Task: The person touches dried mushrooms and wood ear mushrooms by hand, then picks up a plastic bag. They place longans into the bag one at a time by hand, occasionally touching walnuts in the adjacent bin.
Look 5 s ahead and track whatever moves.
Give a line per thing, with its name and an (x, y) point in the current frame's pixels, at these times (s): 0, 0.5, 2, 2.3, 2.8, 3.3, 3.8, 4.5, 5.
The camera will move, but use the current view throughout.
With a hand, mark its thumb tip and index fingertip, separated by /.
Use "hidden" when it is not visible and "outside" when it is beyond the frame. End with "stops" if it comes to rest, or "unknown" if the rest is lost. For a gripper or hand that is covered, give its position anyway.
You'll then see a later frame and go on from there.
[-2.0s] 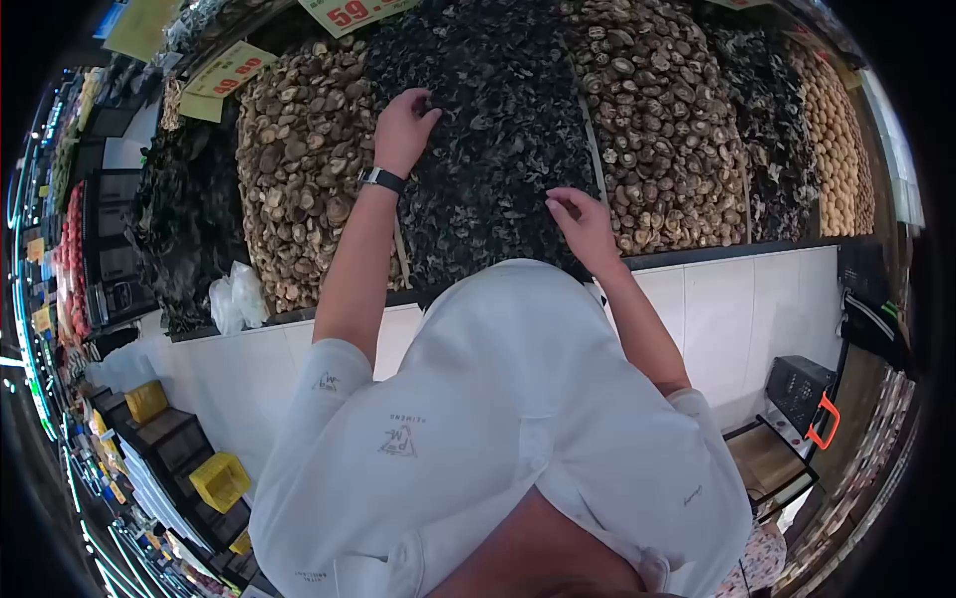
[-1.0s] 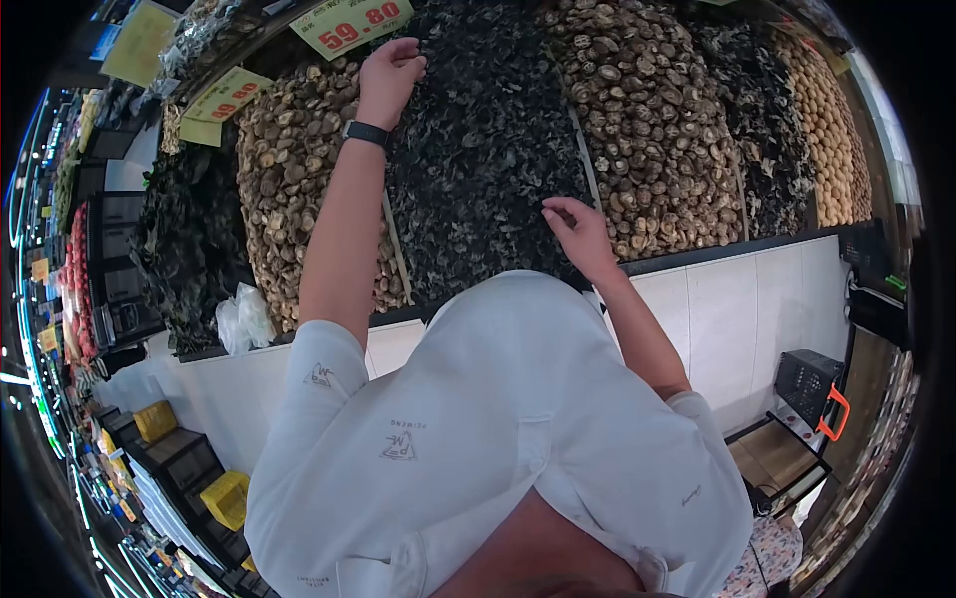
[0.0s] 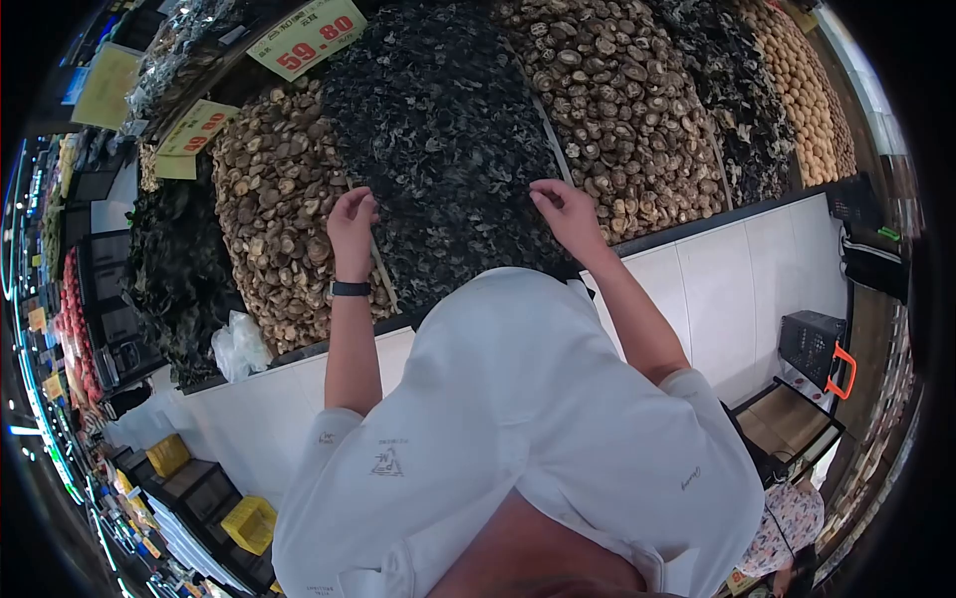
left hand: (368, 197)/(368, 188) (389, 241)/(384, 231) (411, 294)/(410, 284) (433, 310)/(429, 307) (446, 310)/(443, 306) (442, 312)/(441, 309) (441, 311)/(440, 308) stops
right hand: (535, 197)/(533, 186) (579, 205)/(579, 195) (532, 271)/(530, 262) (534, 286)/(534, 278) (535, 281)/(536, 276) (554, 279)/(556, 275) (539, 278)/(553, 249) (543, 272)/(550, 256) (543, 268)/(546, 256)

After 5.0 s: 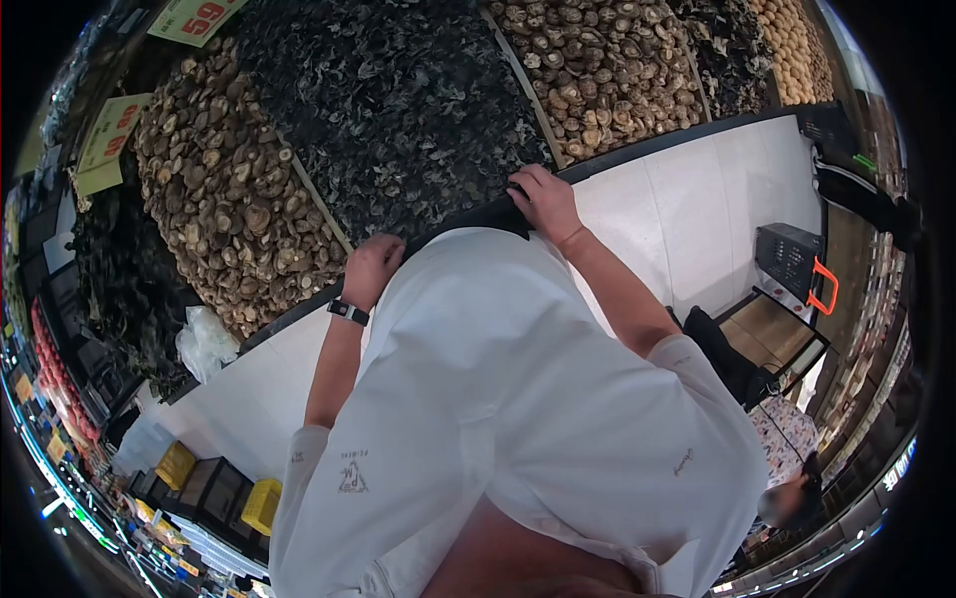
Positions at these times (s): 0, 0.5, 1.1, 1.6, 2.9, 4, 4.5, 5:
left hand: (400, 250)/(399, 246) (401, 247)/(400, 243) (439, 233)/(437, 227) (461, 229)/(459, 226) (572, 145)/(570, 138) (566, 109)/(549, 110) (562, 129)/(555, 127) (581, 135)/(582, 116)
right hand: (512, 192)/(514, 178) (561, 172)/(567, 160) (589, 131)/(595, 118) (602, 130)/(602, 119) (608, 136)/(608, 131) (582, 144)/(580, 140) (579, 145)/(579, 145) (586, 125)/(577, 121)

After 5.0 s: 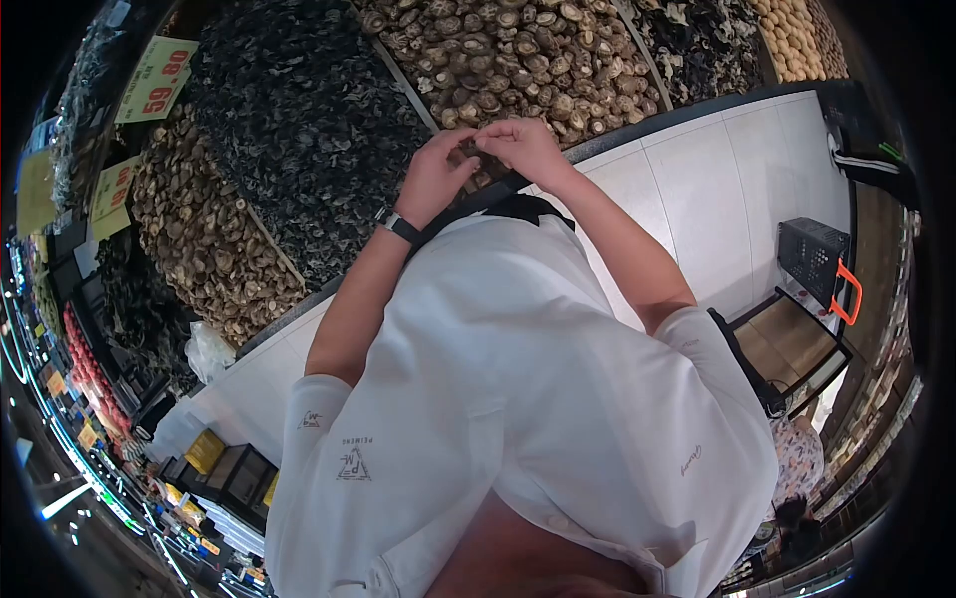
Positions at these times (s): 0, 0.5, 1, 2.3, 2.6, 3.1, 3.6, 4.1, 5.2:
left hand: (473, 158)/(474, 136) (446, 170)/(443, 156) (436, 179)/(433, 165) (323, 181)/(320, 169) (207, 146)/(204, 134) (248, 211)/(249, 200) (286, 217)/(289, 207) (354, 209)/(356, 199) (412, 205)/(414, 196)
right hand: (480, 145)/(475, 141) (498, 177)/(498, 176) (496, 171)/(498, 173) (365, 145)/(376, 148) (235, 98)/(255, 99) (393, 89)/(395, 88) (504, 135)/(503, 125) (456, 144)/(429, 123) (488, 175)/(468, 153)

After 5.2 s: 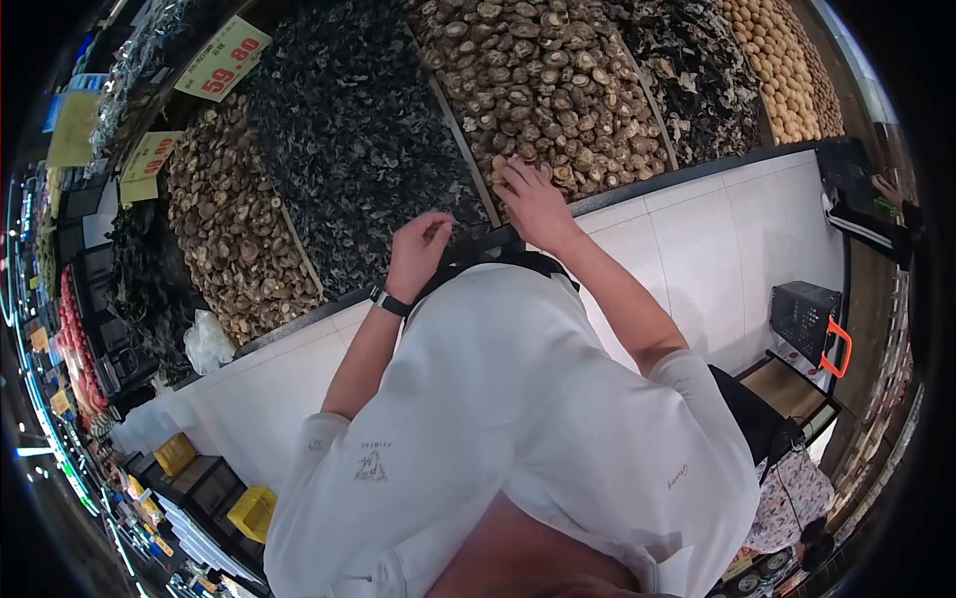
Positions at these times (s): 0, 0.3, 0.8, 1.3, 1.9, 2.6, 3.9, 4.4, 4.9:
left hand: (447, 226)/(449, 220) (443, 229)/(445, 222) (432, 185)/(433, 175) (435, 65)/(427, 47) (425, 43)/(414, 31) outside (512, 137)/(512, 136) (539, 150)/(538, 149) (551, 149)/(551, 149)
right hand: (515, 211)/(501, 189) (516, 218)/(508, 204) (515, 231)/(510, 216) (560, 202)/(551, 192) (604, 154)/(597, 145) (605, 151)/(601, 146) (607, 153)/(602, 147) (631, 153)/(629, 150) (631, 150)/(628, 149)

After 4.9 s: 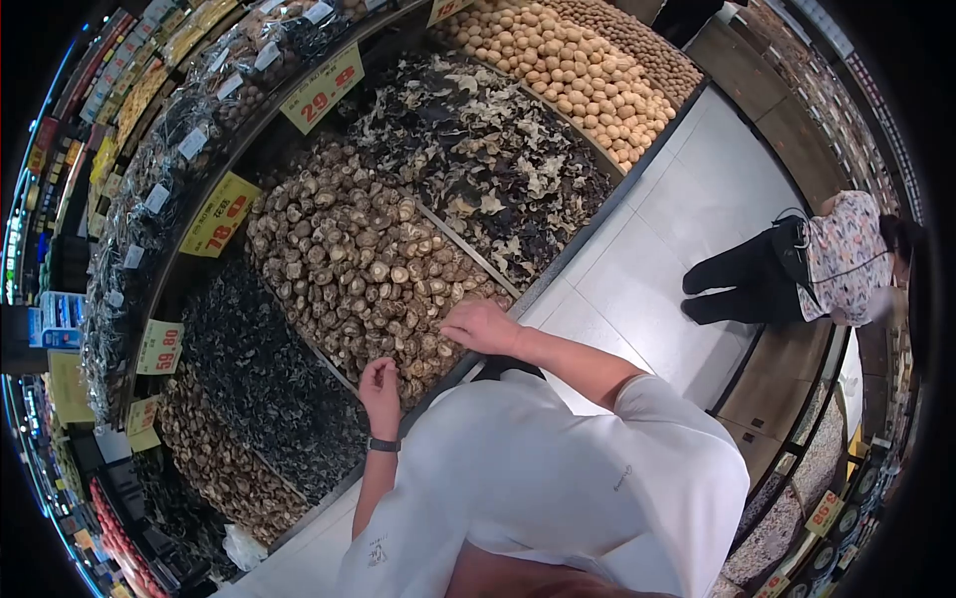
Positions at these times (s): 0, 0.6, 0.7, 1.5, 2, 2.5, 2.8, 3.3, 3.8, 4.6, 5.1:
left hand: (389, 364)/(391, 361) (367, 432)/(326, 392) (344, 432)/(311, 401) (323, 494)/(328, 485) (361, 502)/(368, 495) (315, 567)/(317, 561) unknown
right hand: (446, 332)/(446, 328) (329, 401)/(311, 406) (327, 415)/(310, 410) (361, 477)/(339, 457) (378, 487)/(363, 475) (327, 535)/(315, 527) (330, 549)/(321, 542) (302, 536)/(298, 529) (280, 524)/(277, 517) (259, 540)/(256, 531) (255, 536)/(251, 528)

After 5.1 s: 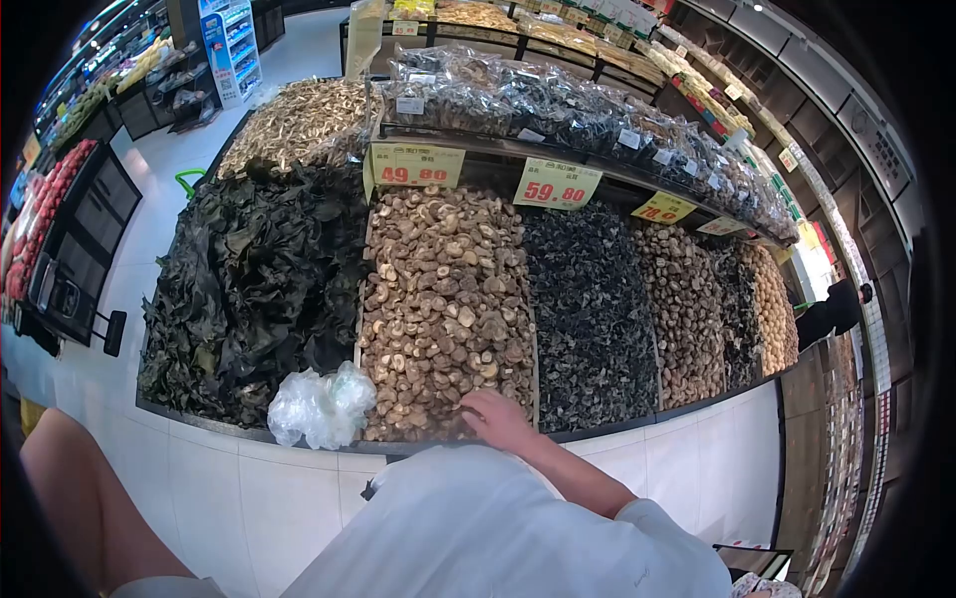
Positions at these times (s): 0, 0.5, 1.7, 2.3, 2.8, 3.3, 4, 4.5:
clear plastic bag: (299, 408) (299, 408) (299, 408) (311, 403) (262, 406) (331, 397) (433, 403) (536, 413)
right hand: (467, 415)/(465, 402) (469, 418)/(468, 406) (462, 414)/(460, 404) (453, 411)/(451, 402) (431, 411)/(429, 402) (367, 422)/(365, 383) (534, 367)/(521, 366) (628, 378)/(608, 378)

